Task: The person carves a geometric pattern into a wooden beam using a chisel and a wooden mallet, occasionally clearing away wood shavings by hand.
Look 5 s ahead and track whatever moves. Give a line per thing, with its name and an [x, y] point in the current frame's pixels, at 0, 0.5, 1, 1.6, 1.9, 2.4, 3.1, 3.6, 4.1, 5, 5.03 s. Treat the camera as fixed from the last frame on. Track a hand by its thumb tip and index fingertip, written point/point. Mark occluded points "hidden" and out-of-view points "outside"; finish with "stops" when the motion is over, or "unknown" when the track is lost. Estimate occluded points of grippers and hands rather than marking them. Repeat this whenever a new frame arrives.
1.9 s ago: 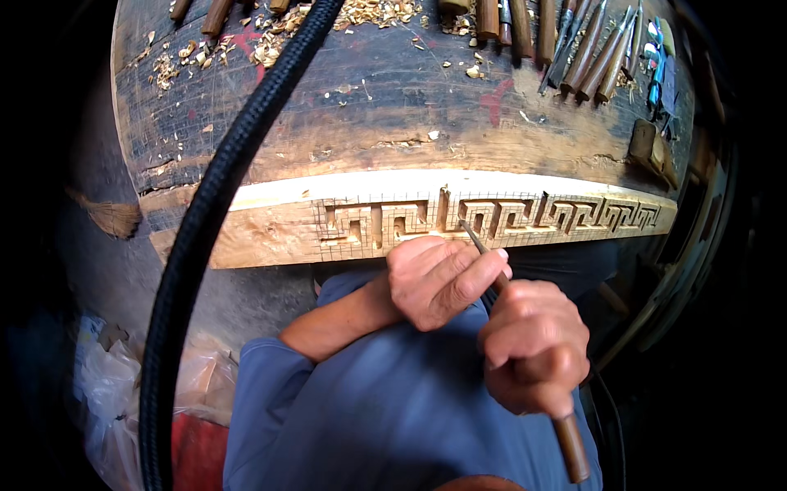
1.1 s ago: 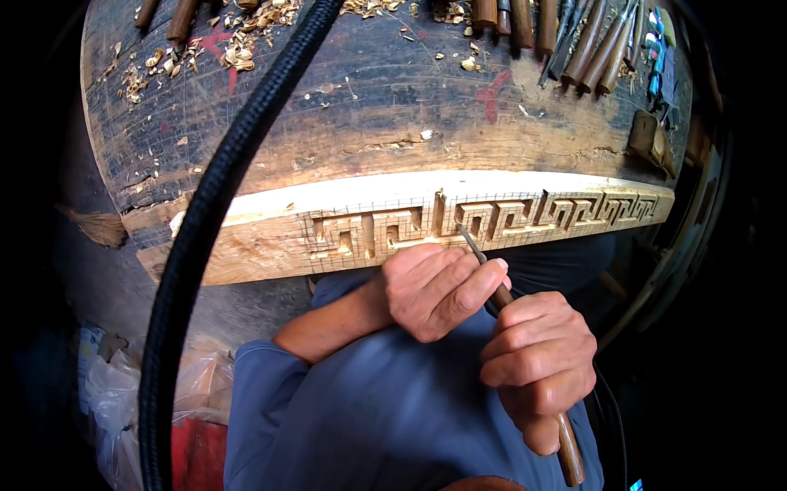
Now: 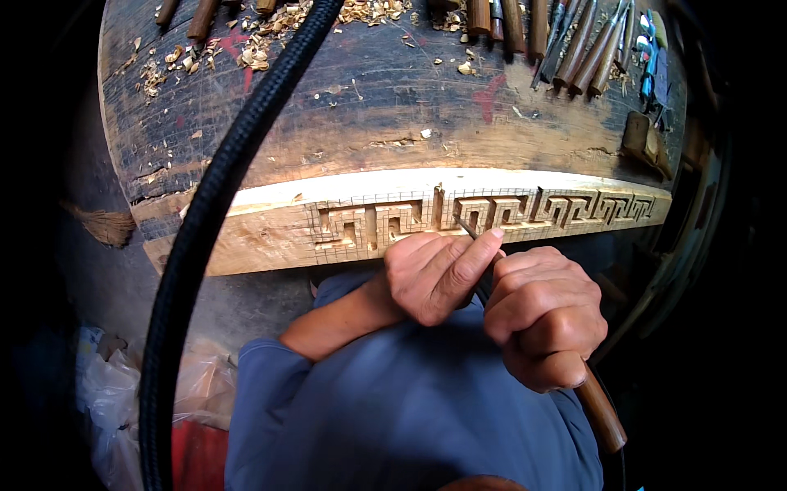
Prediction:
narrow chisel with long brown wooden handle: [531, 317] [527, 327] [529, 324] [529, 308] [530, 317] [518, 320] [506, 326] [496, 334] [510, 325] [532, 326] [534, 323]
left hand: [485, 256]/[489, 227] [505, 268]/[499, 257] [499, 262]/[497, 250] [483, 252]/[492, 234] [493, 262]/[496, 246] [490, 260]/[494, 241] [496, 264]/[493, 254] [493, 281]/[487, 254] [496, 264]/[486, 239] [480, 265]/[503, 245] [480, 264]/[503, 245]
right hand: [581, 401]/[531, 342] [507, 392]/[537, 404] [497, 362]/[545, 393] [600, 438]/[539, 376] [573, 437]/[543, 385] [547, 476]/[518, 389] [524, 477]/[503, 400] [481, 469]/[483, 395] [525, 449]/[502, 374] [568, 445]/[552, 382] [577, 443]/[551, 381]

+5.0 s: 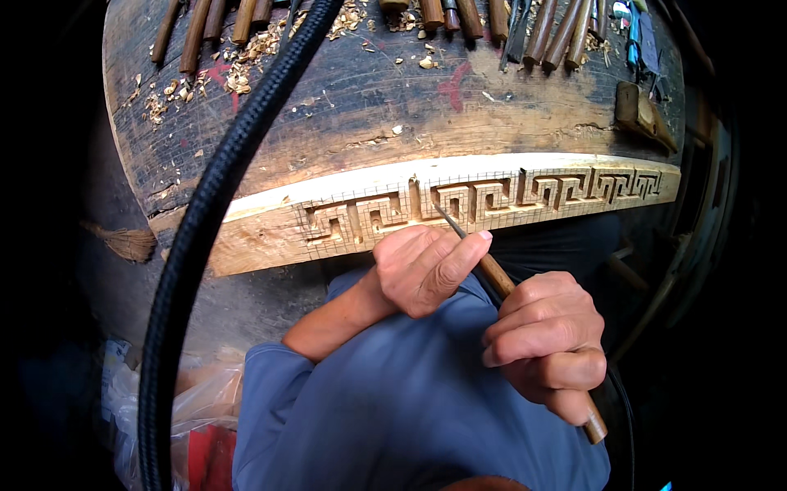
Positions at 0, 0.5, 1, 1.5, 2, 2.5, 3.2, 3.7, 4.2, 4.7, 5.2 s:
narrow chisel with long brown wooden handle: [518, 304] [516, 302] [513, 304] [496, 313] [476, 305] [510, 317] [506, 310] [493, 313] [507, 310] [523, 310] [520, 298]
left hand: [468, 251]/[483, 228] [464, 244]/[481, 225] [467, 246]/[478, 225] [463, 246]/[470, 225] [465, 244]/[463, 215] [458, 248]/[476, 228] [465, 246]/[473, 225] [467, 249]/[467, 223] [464, 244]/[476, 222] [463, 253]/[478, 237] [463, 255]/[476, 226]
right hand: [567, 436]/[537, 365] [592, 426]/[534, 360] [587, 427]/[530, 362] [531, 461]/[497, 364] [482, 435]/[461, 338] [556, 447]/[514, 367] [562, 435]/[510, 354] [517, 447]/[476, 349] [525, 445]/[504, 362] [597, 432]/[546, 365] [609, 426]/[543, 359]

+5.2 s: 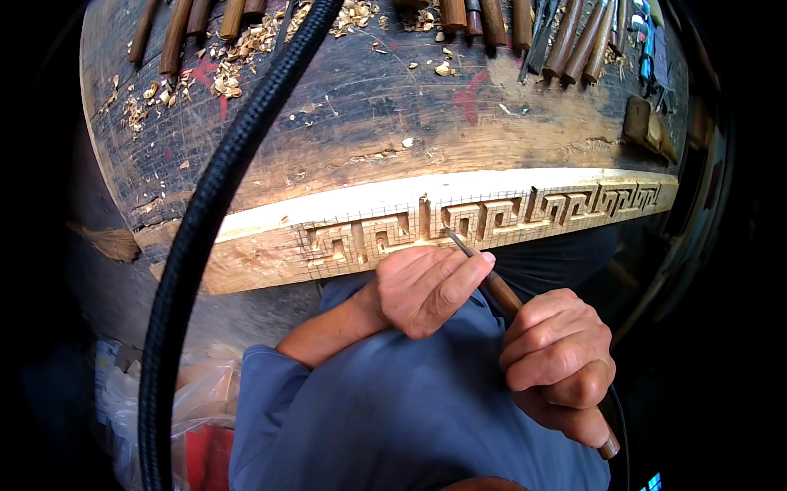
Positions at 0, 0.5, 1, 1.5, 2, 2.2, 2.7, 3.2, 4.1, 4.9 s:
narrow chisel with long brown wooden handle: [529, 328] [528, 328] [511, 334] [503, 327] [510, 334] [523, 333] [514, 328] [494, 341] [521, 326] [515, 333]
left hand: [468, 274]/[486, 250] [469, 272]/[483, 248] [470, 266]/[478, 254] [481, 268]/[477, 246] [472, 269]/[484, 254] [466, 263]/[481, 243] [487, 262]/[481, 242] [479, 277]/[485, 258] [480, 261]/[482, 238] [485, 266]/[483, 254]
right hand: [605, 451]/[547, 385] [601, 448]/[543, 386] [559, 466]/[519, 395] [536, 464]/[499, 379] [557, 473]/[513, 391] [566, 458]/[509, 385] [557, 442]/[507, 370] [470, 475]/[483, 396] [561, 444]/[514, 368] [562, 463]/[521, 395]

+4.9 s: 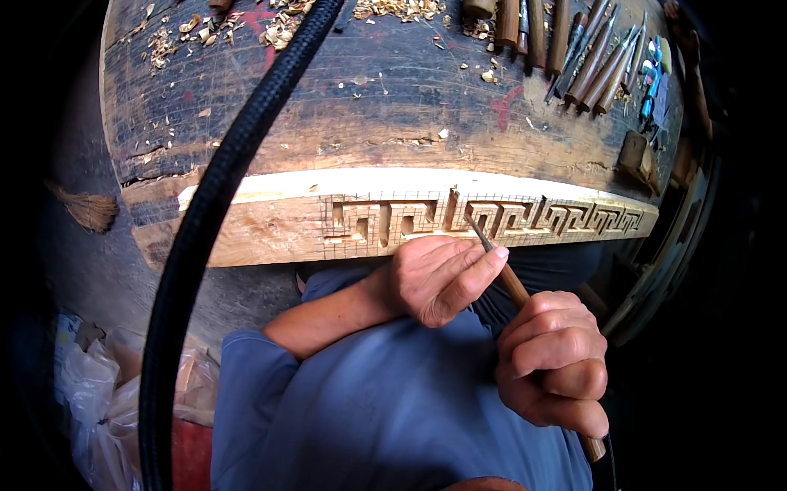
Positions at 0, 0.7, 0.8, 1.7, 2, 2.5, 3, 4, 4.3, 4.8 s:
narrow chisel with long brown wooden handle: [535, 322] [527, 318] [520, 321] [515, 327] [504, 321] [526, 338] [542, 327] [548, 318] stops
left hand: [492, 266]/[503, 249] [492, 264]/[508, 253] [490, 266]/[511, 254] [487, 267]/[505, 244] [486, 263]/[502, 248] [483, 277]/[516, 257] [472, 258]/[505, 247] [482, 265]/[510, 249] [479, 262]/[508, 245] [486, 253]/[506, 246]
right hand: [598, 430]/[545, 378] [566, 444]/[537, 385] [542, 456]/[533, 391] [525, 456]/[510, 384] [498, 456]/[500, 381] [533, 470]/[520, 404] [603, 434]/[557, 380] [618, 424]/[564, 376] stops

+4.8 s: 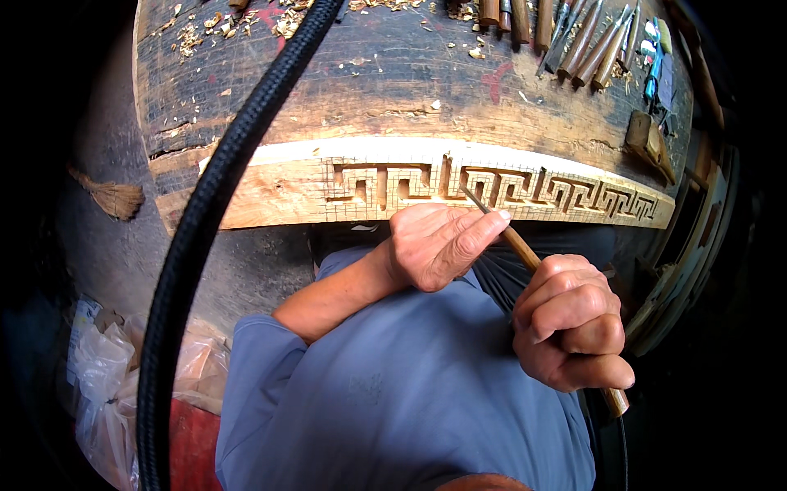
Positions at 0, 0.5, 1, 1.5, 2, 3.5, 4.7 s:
narrow chisel with long brown wooden handle: [545, 279] [544, 279] [544, 278] [547, 279] [545, 278] [517, 285] [485, 290]
left hand: [488, 224]/[503, 211] [488, 224]/[502, 212] [489, 226]/[501, 211] [487, 224]/[502, 210] [485, 222]/[504, 210] [497, 247]/[513, 220] [441, 241]/[446, 217]

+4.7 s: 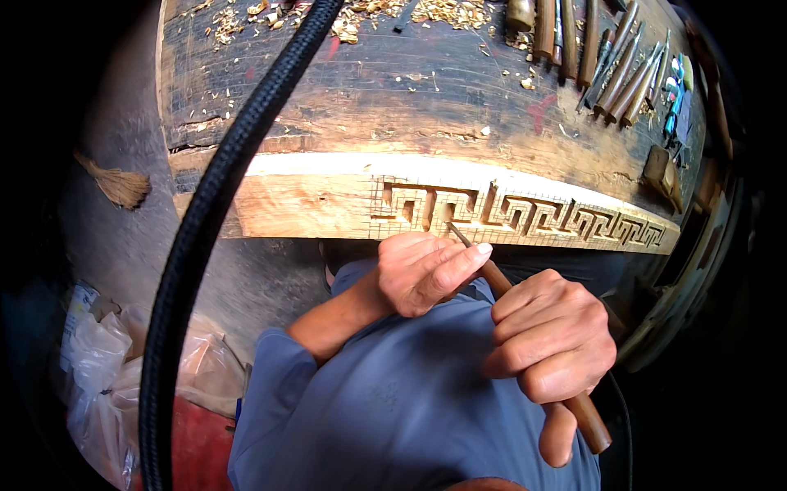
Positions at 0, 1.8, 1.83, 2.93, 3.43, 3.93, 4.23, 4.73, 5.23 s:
narrow chisel with long brown wooden handle: [525, 318] [487, 326] [488, 327] [581, 360] [509, 339] [502, 330] stops
left hand: [476, 263]/[490, 243] [480, 269]/[474, 251] [479, 269]/[475, 250] [466, 269]/[461, 258] [444, 258]/[475, 252] [439, 256]/[465, 241] [446, 255]/[465, 241] [453, 259]/[468, 243] [454, 259]/[468, 243]
right hand: [556, 476]/[552, 369] [465, 469]/[483, 380] [466, 468]/[483, 381] [619, 448]/[581, 403] [540, 455]/[520, 389] [533, 447]/[507, 382] [543, 445]/[508, 381] [542, 458]/[515, 383] [531, 467]/[515, 382]

